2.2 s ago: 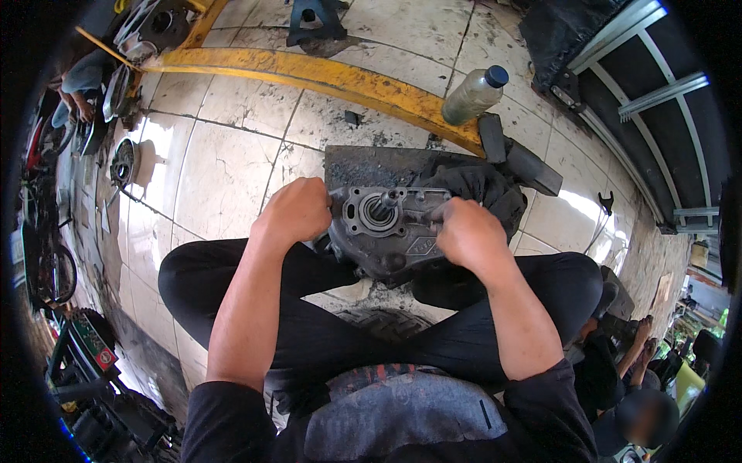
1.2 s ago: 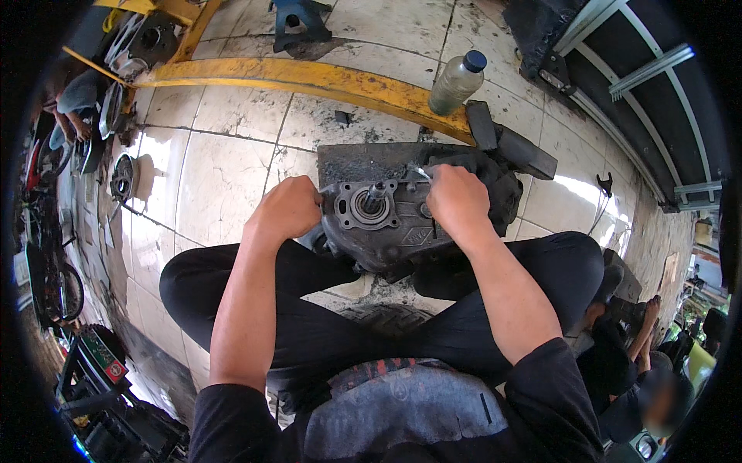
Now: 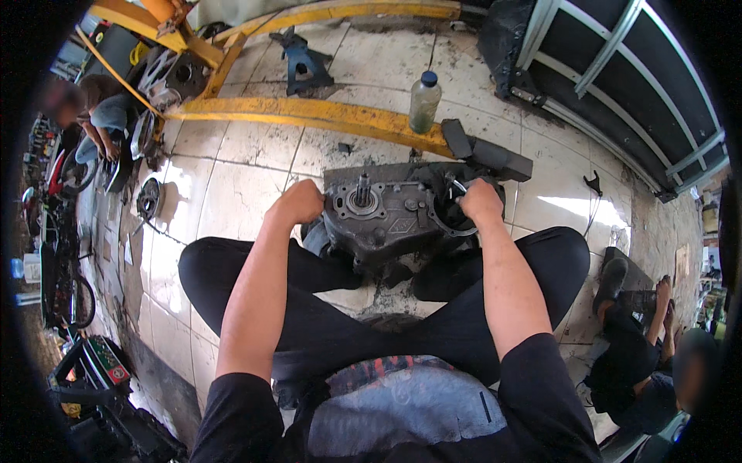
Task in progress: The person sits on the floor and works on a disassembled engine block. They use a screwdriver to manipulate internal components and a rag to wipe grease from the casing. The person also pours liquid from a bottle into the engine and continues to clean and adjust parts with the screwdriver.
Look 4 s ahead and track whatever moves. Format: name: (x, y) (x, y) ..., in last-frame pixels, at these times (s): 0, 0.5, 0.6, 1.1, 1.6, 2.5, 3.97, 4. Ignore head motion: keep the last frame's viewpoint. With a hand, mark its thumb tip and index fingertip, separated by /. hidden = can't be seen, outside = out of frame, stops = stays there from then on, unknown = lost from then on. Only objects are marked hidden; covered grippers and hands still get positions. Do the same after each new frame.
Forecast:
dark rag: (446, 182) (453, 164) (389, 158) (356, 202) (378, 192) (397, 178) (387, 188) (388, 187)
metal screwdriver: (459, 186) (461, 173) (398, 183) (383, 152) (405, 161) (425, 164) (416, 175) (416, 175)
left hand: (321, 201)/(314, 204) (359, 184)/(344, 127) (370, 195)/(354, 136) (333, 203)/(322, 192) (371, 189)/(347, 168) (388, 186)/(382, 171) (373, 202)/(363, 178) (372, 201)/(363, 178)
right hand: (462, 196)/(474, 188) (455, 176)/(448, 162) (410, 188)/(393, 172) (389, 161)/(388, 152) (405, 173)/(403, 166) (411, 170)/(407, 170) (418, 190)/(416, 178) (419, 189)/(415, 178)

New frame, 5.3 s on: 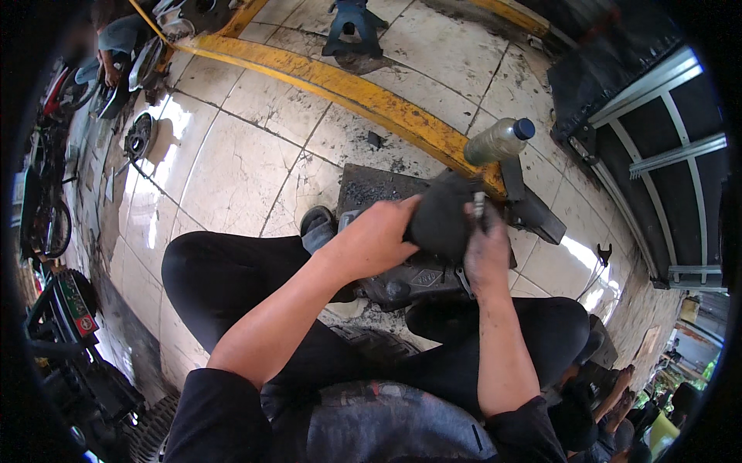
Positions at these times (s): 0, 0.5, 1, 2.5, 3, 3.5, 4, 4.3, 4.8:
dark rag: (444, 218) (425, 222) (419, 216) (415, 219) (492, 197) (458, 219) (456, 222) (462, 218) (458, 222)
metal screwdriver: (479, 206) (461, 206) (452, 214) (448, 235) (435, 235) (423, 236) (414, 261) (414, 253) (411, 274)
left hand: (419, 243)/(425, 211) (389, 239)/(387, 203) (393, 240)/(393, 211) (376, 231)/(379, 205) (370, 210)/(364, 197) (325, 231)/(346, 202) (341, 221)/(340, 219) stops
right hand: (472, 205)/(467, 206) (449, 205)/(449, 209) (439, 211)/(442, 218) (431, 235)/(440, 231) (572, 219)/(558, 200) (422, 243)/(418, 231) (426, 263)/(418, 250) (431, 255)/(416, 234) (430, 269)/(411, 254)

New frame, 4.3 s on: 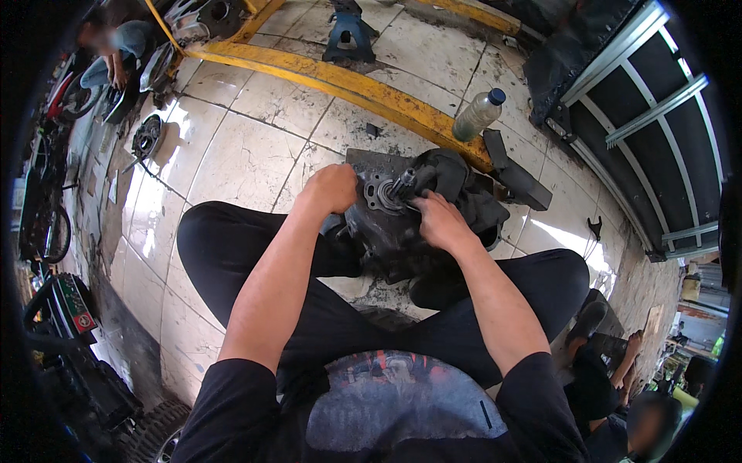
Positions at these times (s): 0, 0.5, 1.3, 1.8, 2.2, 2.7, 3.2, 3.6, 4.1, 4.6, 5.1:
dark rag: (454, 183) (451, 185) (447, 181) (448, 180) (443, 184) (446, 177) (440, 170) (440, 174) (443, 177) (445, 182) (444, 188)
metal screwdriver: (415, 208) (415, 225) (421, 217) (416, 221) (415, 225) (422, 221) stops
right hand: (430, 218)/(415, 202) (430, 229)/(412, 218) (439, 221)/(418, 211) (432, 220)/(410, 214) (435, 232)/(417, 220) (439, 218)/(419, 203) (441, 204)/(424, 200) (448, 213)/(431, 208) (450, 225)/(431, 211) (437, 233)/(419, 221) (387, 222)/(389, 221)

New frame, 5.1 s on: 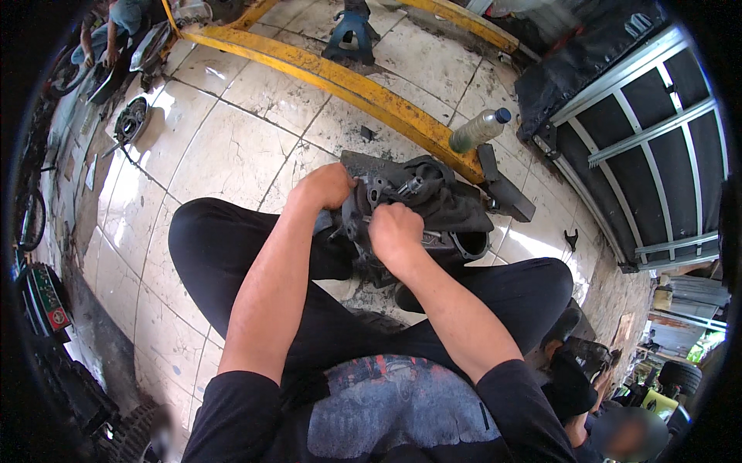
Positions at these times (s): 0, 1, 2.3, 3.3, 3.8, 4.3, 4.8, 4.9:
dark rag: (443, 197) (444, 196) (443, 194) (455, 193) (438, 180) (410, 175) (432, 178) (438, 175)
left hand: (340, 191)/(351, 187) (336, 188)/(353, 183) (334, 195)/(356, 186) (330, 188)/(343, 185) (336, 188)/(335, 188) (335, 191)/(342, 191) stops
right hand: (385, 226)/(386, 225) (388, 226)/(388, 214) (422, 236)/(425, 229) (417, 219)/(402, 202) (420, 212)/(395, 197) (434, 210)/(406, 200) (432, 216)/(409, 201) (421, 209)/(397, 195)

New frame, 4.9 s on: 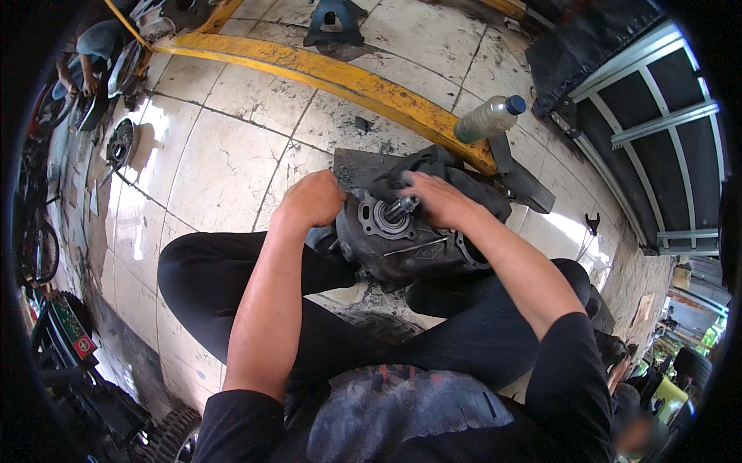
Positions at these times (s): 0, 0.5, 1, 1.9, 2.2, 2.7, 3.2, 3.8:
dark rag: (441, 171) (453, 178) (454, 179) (447, 184) (449, 184) stops
left hand: (328, 201)/(333, 200) (329, 201)/(339, 194) (323, 199)/(339, 192) (322, 198)/(342, 191) (326, 196)/(341, 190) (348, 193)/(341, 194) (347, 195)/(336, 197) (329, 198)/(343, 190)
right hand: (424, 211)/(396, 197) (438, 226)/(419, 204) (432, 230)/(418, 210) (418, 249)/(395, 237) (394, 242)/(389, 238) (381, 236)/(383, 231) (361, 224)/(361, 227) (389, 260)/(387, 242)

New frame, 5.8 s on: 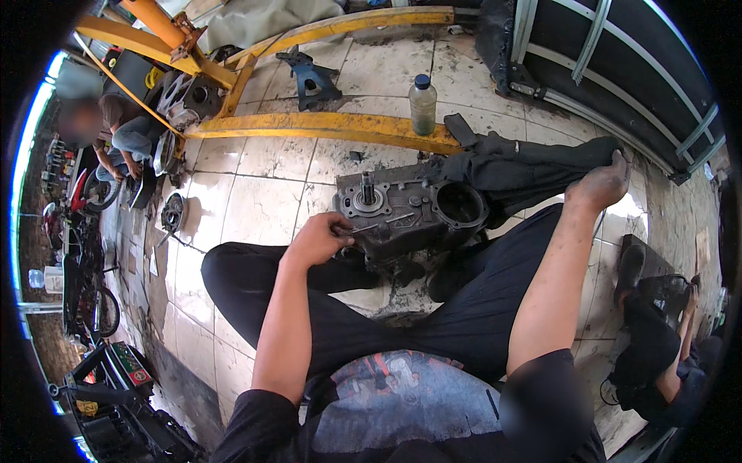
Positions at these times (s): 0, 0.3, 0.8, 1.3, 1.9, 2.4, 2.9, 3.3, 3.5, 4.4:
dark rag: (527, 168) (532, 184) (534, 193) (508, 199) stops
metal screwdriver: (362, 229) (313, 221) (315, 218) (342, 154) (336, 126) (328, 140) (317, 154) stops
plastic bottle with blue cap: (423, 105) (423, 105) (423, 105) (423, 105) (423, 105) (423, 105) (422, 105) (445, 140) (483, 182) (460, 194)
left hand: (350, 241)/(346, 231) (297, 219)/(296, 222) (297, 201)/(297, 206) (297, 143)/(307, 135) (315, 90)/(313, 98) (324, 112)/(316, 113) (311, 127)/(309, 126) (311, 129)/(309, 127) stops
right hand: (617, 153)/(615, 145) (596, 154)/(592, 157) (576, 155)/(580, 156) (398, 161)/(401, 120) (491, 128)/(485, 125) (465, 182)/(467, 175) (415, 121)/(440, 90) (465, 166)/(450, 130) (497, 200)/(481, 178) (463, 213)/(450, 197)

